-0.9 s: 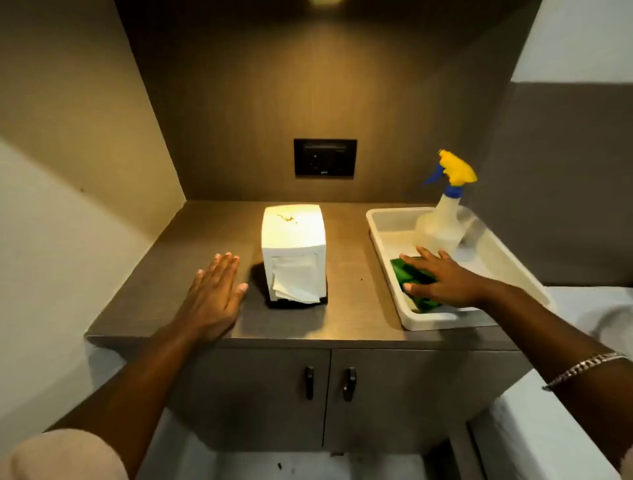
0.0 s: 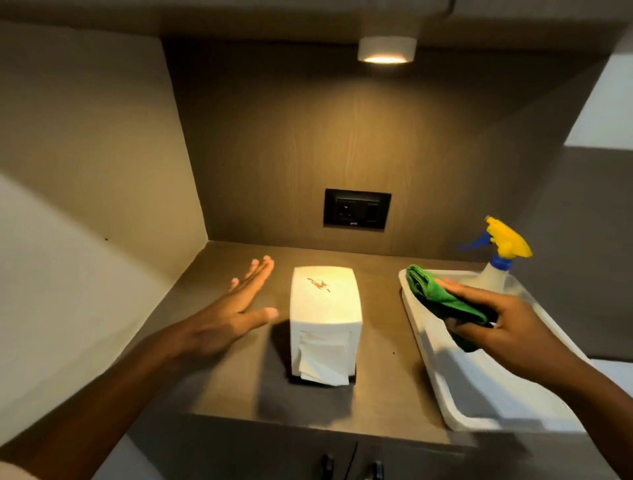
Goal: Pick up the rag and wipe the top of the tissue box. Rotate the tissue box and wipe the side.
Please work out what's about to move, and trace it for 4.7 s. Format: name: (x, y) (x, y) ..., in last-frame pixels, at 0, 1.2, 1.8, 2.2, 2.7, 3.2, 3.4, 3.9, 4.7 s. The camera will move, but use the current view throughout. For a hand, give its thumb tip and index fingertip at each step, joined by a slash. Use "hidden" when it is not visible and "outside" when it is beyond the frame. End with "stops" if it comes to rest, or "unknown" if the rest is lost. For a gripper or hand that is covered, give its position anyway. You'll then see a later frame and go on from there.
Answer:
green rag: (445, 302) (306, 290) (423, 315) (407, 368) (347, 325) (343, 320) (311, 367) (312, 358) (360, 315)
white tissue box: (325, 322) (322, 334) (333, 326) (319, 334) (302, 332) (300, 332) (302, 327) (297, 322) (300, 332)
left hand: (278, 310)/(272, 256) (306, 337)/(305, 260) (341, 340)/(359, 262) (281, 343)/(353, 291) (322, 297)/(347, 273) (324, 297)/(347, 273) (323, 298)/(346, 273) (321, 294)/(345, 273) (308, 300)/(343, 273)
right hand: (449, 325)/(436, 281) (321, 345)/(288, 280) (420, 331)/(429, 290) (408, 380)/(421, 347) (335, 347)/(355, 313) (331, 346)/(354, 309) (293, 385)/(324, 349) (318, 351)/(323, 332) (371, 316)/(362, 299)

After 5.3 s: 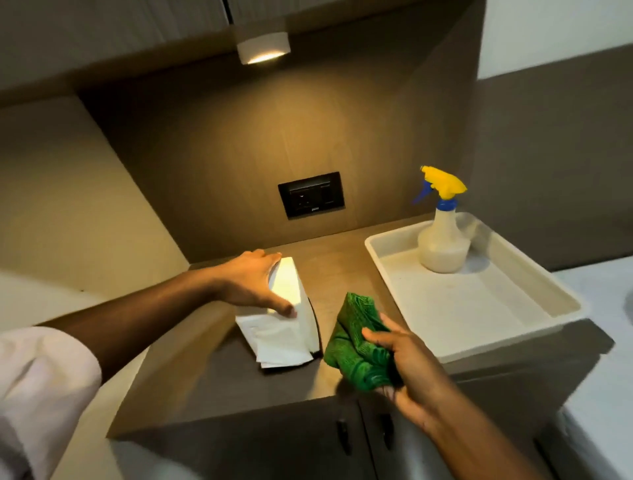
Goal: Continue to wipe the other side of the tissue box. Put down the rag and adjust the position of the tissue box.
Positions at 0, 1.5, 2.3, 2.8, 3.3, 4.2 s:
green rag: (357, 343) (290, 331) (278, 339) (266, 344) (246, 379) (427, 298)
white tissue box: (282, 317) (278, 308) (278, 305) (281, 302) (280, 307) (281, 290)
left hand: (298, 310)/(282, 259) (295, 271)/(312, 246) (296, 269)/(313, 245) (293, 267)/(310, 245) (290, 268)/(310, 245) (319, 298)/(288, 258)
right hand: (360, 336)/(357, 308) (290, 337)/(306, 307) (275, 346)/(292, 314) (264, 348)/(285, 318) (258, 386)/(244, 342) (426, 331)/(418, 291)

